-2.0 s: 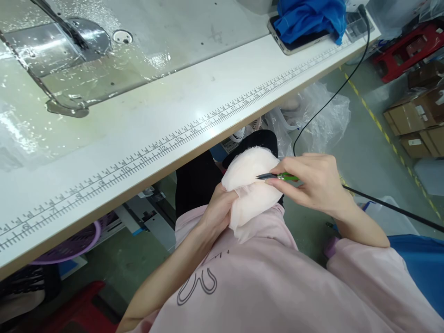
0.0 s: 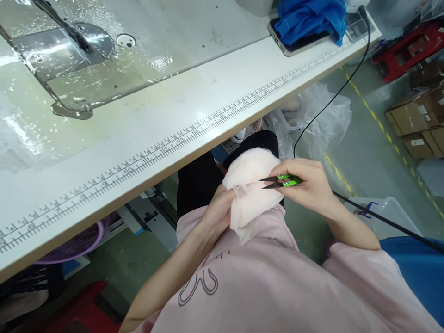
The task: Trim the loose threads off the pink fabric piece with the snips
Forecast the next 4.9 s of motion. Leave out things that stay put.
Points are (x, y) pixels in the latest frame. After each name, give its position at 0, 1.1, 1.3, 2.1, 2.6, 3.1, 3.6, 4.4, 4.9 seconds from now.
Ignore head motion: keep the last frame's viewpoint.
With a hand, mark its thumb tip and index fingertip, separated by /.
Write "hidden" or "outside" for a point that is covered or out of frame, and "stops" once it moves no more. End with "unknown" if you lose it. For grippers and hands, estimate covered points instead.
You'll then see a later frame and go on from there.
green-handled thread snips: (282, 181) (271, 215) (285, 188) (276, 171) (275, 172) (276, 170) (277, 171) stops
left hand: (252, 192)/(248, 175) (250, 194)/(247, 172) (252, 194)/(251, 177) (251, 197)/(251, 180) (252, 196)/(252, 182) (254, 196)/(254, 176) (254, 196)/(254, 176) (253, 197)/(255, 180) (255, 198)/(255, 175)
right hand: (273, 179)/(270, 181) (267, 208)/(264, 207) (270, 205)/(270, 181) (269, 172)/(273, 165) (268, 174)/(272, 165) (268, 174)/(270, 164) (269, 176)/(271, 166) (272, 177)/(273, 166) (272, 174)/(272, 168)

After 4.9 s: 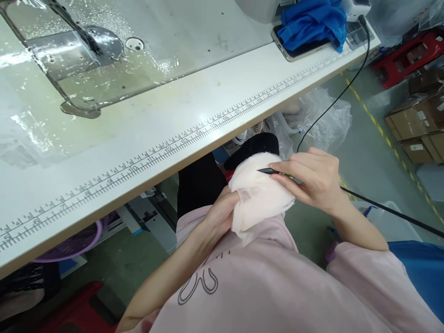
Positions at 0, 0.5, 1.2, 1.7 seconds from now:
green-handled thread snips: (280, 173) (279, 174) (288, 165) (290, 180)
left hand: (255, 199)/(256, 176) (255, 201)/(256, 179) (253, 199)/(254, 185) (253, 198)/(251, 185)
right hand: (274, 175)/(274, 169) (273, 177)/(271, 172) (278, 170)/(276, 165) (282, 184)/(278, 177)

